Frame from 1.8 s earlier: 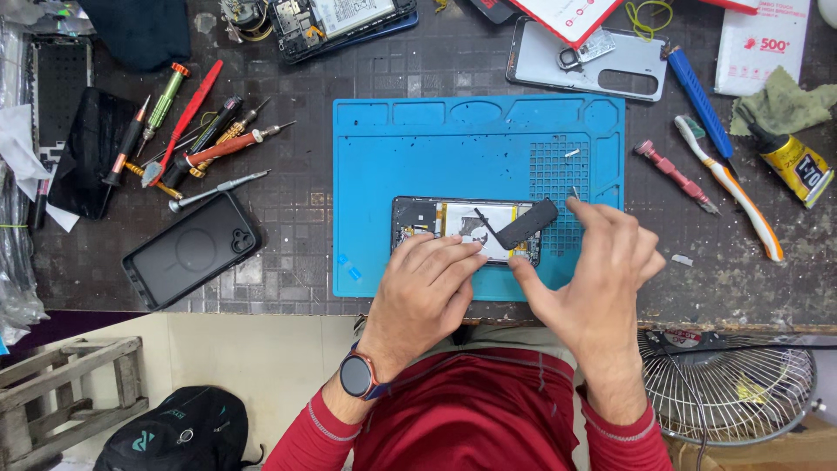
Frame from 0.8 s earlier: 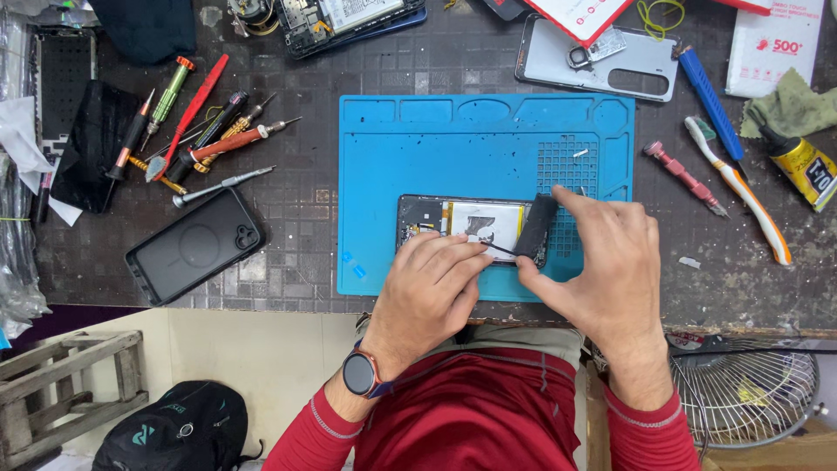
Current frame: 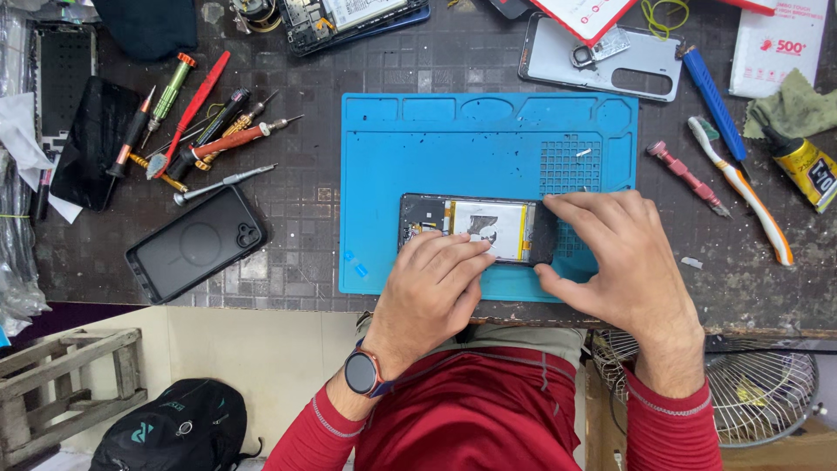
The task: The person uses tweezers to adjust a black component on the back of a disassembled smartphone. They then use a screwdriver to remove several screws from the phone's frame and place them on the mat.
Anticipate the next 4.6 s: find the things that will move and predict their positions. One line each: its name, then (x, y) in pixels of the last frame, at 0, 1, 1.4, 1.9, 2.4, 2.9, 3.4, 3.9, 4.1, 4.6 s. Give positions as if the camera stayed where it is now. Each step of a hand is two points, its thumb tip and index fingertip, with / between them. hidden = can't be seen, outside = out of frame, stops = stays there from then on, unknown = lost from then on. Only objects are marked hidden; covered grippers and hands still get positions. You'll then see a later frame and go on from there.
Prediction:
opened smartphone with exposed battery: (476, 229) (476, 231) (474, 230) (472, 227) (475, 226) (475, 228) (472, 226) (471, 213) stops
black plastic phone component: (544, 233) (540, 234) (538, 233) (534, 233) (537, 224) (537, 234) (535, 228) (536, 197) stops
left hand: (475, 278)/(489, 256) (479, 288)/(498, 257) (484, 289)/(503, 264) (480, 277)/(489, 250) (468, 273)/(490, 255) (474, 290)/(492, 264) (469, 270)/(494, 254) (498, 241)/(507, 219) (500, 233)/(504, 215) (502, 234)/(506, 218)
right hand: (544, 269)/(552, 198) (540, 268)/(542, 206) (534, 269)/(542, 202) (532, 268)/(534, 208) (540, 277)/(519, 260) (536, 274)/(522, 259) (538, 264)/(533, 246) (550, 222)/(546, 208) (546, 218)/(545, 206) (543, 218)/(547, 213)

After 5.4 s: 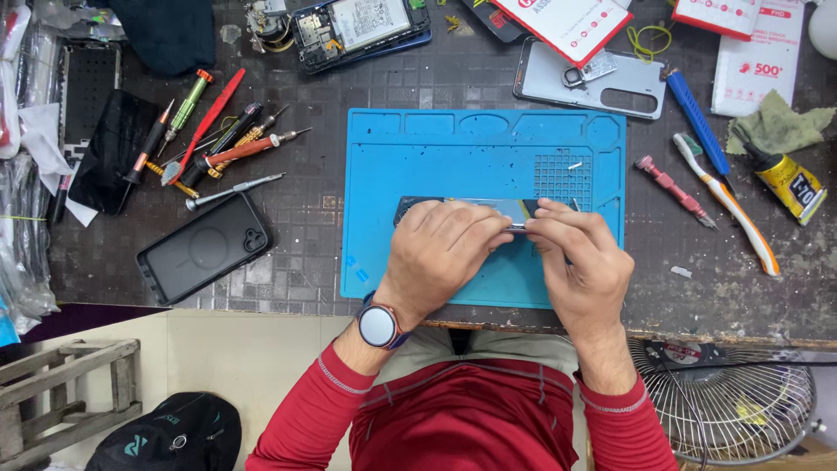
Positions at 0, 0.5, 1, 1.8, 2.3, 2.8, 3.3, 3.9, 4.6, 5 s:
opened smartphone with exposed battery: (471, 216) (471, 214) (472, 215) (473, 227) (475, 244) (456, 240) (459, 241) (462, 252) stops
black plastic phone component: (532, 208) (531, 207) (537, 214) (536, 224) (539, 240) (519, 241) (521, 243) (525, 252) stops
metal tweezers: (575, 205) (575, 205) (575, 205) (575, 205) (575, 205) (589, 238) (650, 217) (661, 214) (674, 211) (674, 211)
left hand: (508, 238)/(502, 220) (504, 237)/(497, 223) (502, 241)/(495, 228) (533, 205)/(528, 186) (535, 223)/(531, 206) (514, 218)/(513, 208) (516, 219)/(516, 208) (526, 231)/(525, 211) stops
right hand: (536, 227)/(533, 220) (532, 232)/(536, 223) (538, 233)/(556, 223) (538, 249)/(543, 262) (566, 245)/(561, 242) (580, 255)/(602, 241) (645, 240)/(657, 244) (580, 95)/(641, 62) (576, 86)/(628, 58) (576, 93)/(630, 70)

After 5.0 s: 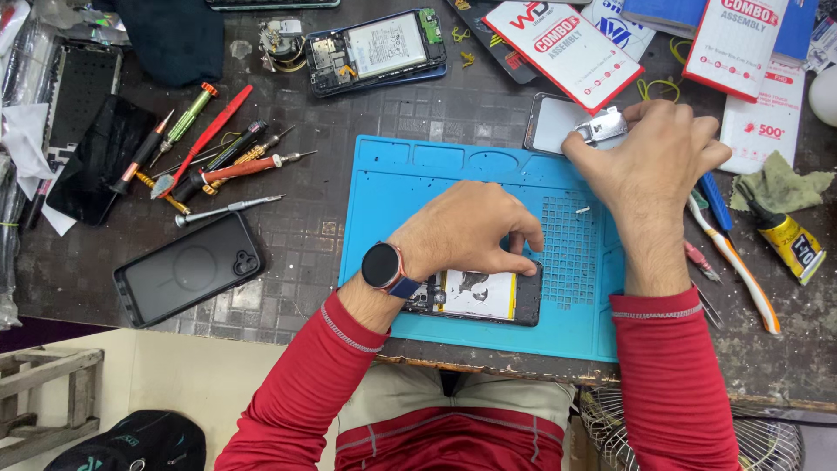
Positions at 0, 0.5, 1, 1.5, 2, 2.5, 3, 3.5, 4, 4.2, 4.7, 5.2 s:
silver camera lens cover: (602, 127) (622, 124) (520, 158) (499, 171) (494, 179) (491, 190) (505, 164) (516, 158) stops
left hand: (527, 274)/(527, 254) (528, 273)/(526, 252) (490, 152)/(478, 150) (475, 183)/(481, 162) (472, 185)/(488, 167) (461, 187)/(481, 169) (449, 161)/(475, 150) (472, 165)/(487, 144) (497, 164)/(490, 152) (500, 161)/(494, 152) (503, 156)/(499, 151) (496, 142)/(504, 143)
right hand: (579, 144)/(632, 127) (606, 140)/(658, 119) (506, 185)/(549, 145) (491, 193)/(526, 154) (515, 186)/(518, 171) (519, 197)/(524, 188) (525, 178)/(534, 164) (538, 162)/(546, 148) (530, 171)/(523, 160) (528, 172)/(522, 160) (525, 177)/(524, 162) (532, 167)/(529, 159)

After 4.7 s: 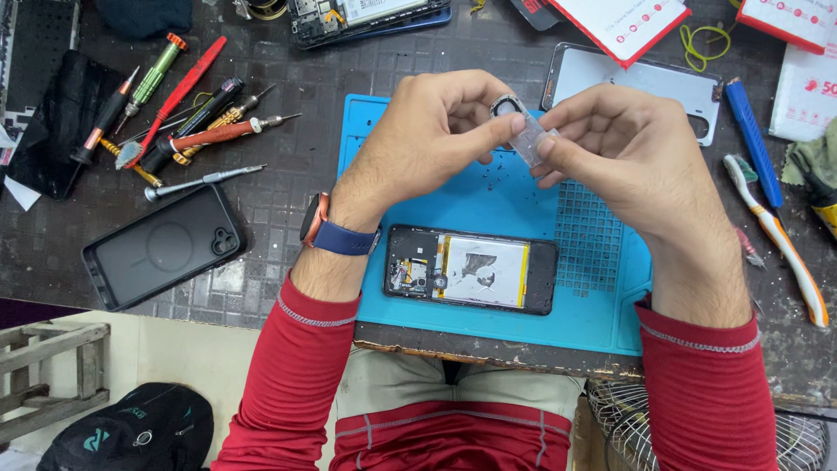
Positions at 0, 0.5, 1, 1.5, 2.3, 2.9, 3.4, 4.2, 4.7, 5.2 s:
silver camera lens cover: (522, 130) (528, 130) (524, 129) (526, 129) (388, 69) (396, 74) (401, 73) (388, 64) stops
pink precision screwdriver: (749, 250) (749, 250) (749, 250) (738, 238) (728, 229) (746, 133) (767, 82) (696, 56) stops
left hand: (518, 120)/(513, 114) (510, 103)/(520, 103) (510, 97)/(519, 100) (509, 93)/(518, 99) (364, 34)/(363, 53) (376, 58)/(357, 54) (394, 48)/(388, 54) (414, 56)/(408, 62) (432, 59)/(425, 65) (444, 62)/(435, 69)
right hand: (544, 146)/(542, 128) (553, 134)/(549, 124) (554, 136)/(549, 126) (574, 124)/(561, 116) (694, 208)/(711, 195) (758, 134)/(774, 135) outside/(750, 104) (671, 80)/(792, 16) (664, 83)/(783, 26) (663, 78)/(774, 26)

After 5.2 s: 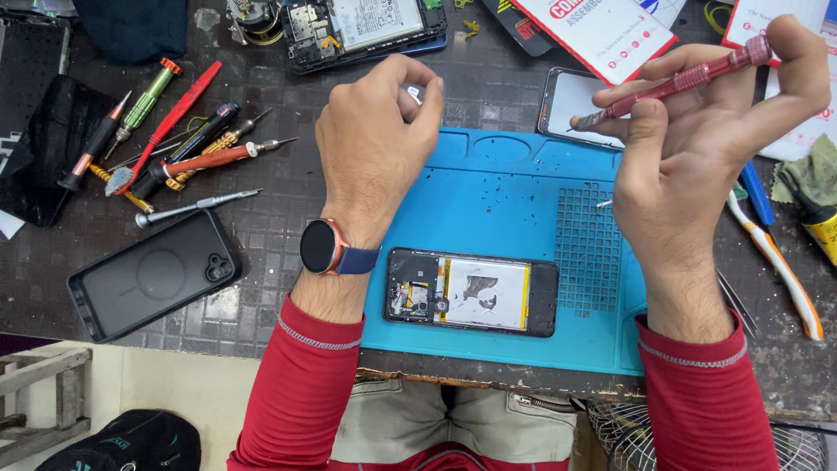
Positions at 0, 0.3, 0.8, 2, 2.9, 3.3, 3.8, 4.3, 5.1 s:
pink precision screwdriver: (676, 82) (676, 81) (670, 77) (637, 91) (632, 88) (597, 112) (558, 133) (524, 157) (628, 111)
left hand: (437, 84)/(428, 90) (439, 79)/(431, 85) (440, 81)/(432, 87) (453, 89)/(447, 92) (482, 121)/(473, 117) (489, 154)/(486, 146) (480, 157)/(481, 148) (481, 155)/(481, 147) (502, 169)/(504, 158)
right hand: (649, 100)/(755, 57) (652, 105)/(754, 54) (637, 97)/(750, 58) (606, 102)/(696, 68) (603, 103)/(685, 65) (575, 122)/(642, 88) (541, 146)/(605, 109) (510, 171)/(559, 125) (604, 117)/(714, 61)

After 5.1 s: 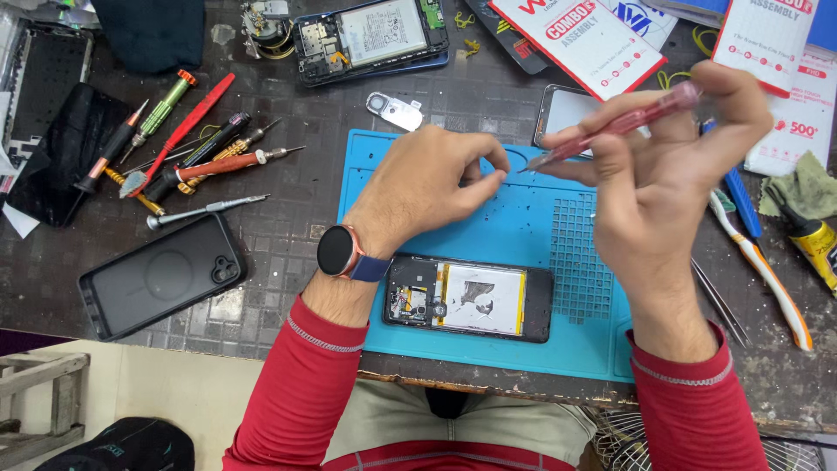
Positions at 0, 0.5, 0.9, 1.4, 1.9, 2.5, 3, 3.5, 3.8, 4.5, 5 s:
pink precision screwdriver: (615, 127) (660, 301) (631, 329) (628, 330) (627, 332) (630, 340) (633, 358) (627, 373) (606, 378) (584, 354) (578, 352)
left hand: (499, 181)/(501, 170) (545, 299)/(531, 255) (547, 335)/(527, 260) stops
right hand: (593, 132)/(690, 82) (623, 298)/(735, 261) (598, 335)/(689, 301) (592, 334)/(685, 298) (588, 334)/(685, 304) (589, 342)/(693, 321) (583, 348)/(696, 350) (580, 355)/(692, 376) (578, 371)/(645, 379) (583, 373)/(629, 375) (586, 375)/(635, 363)

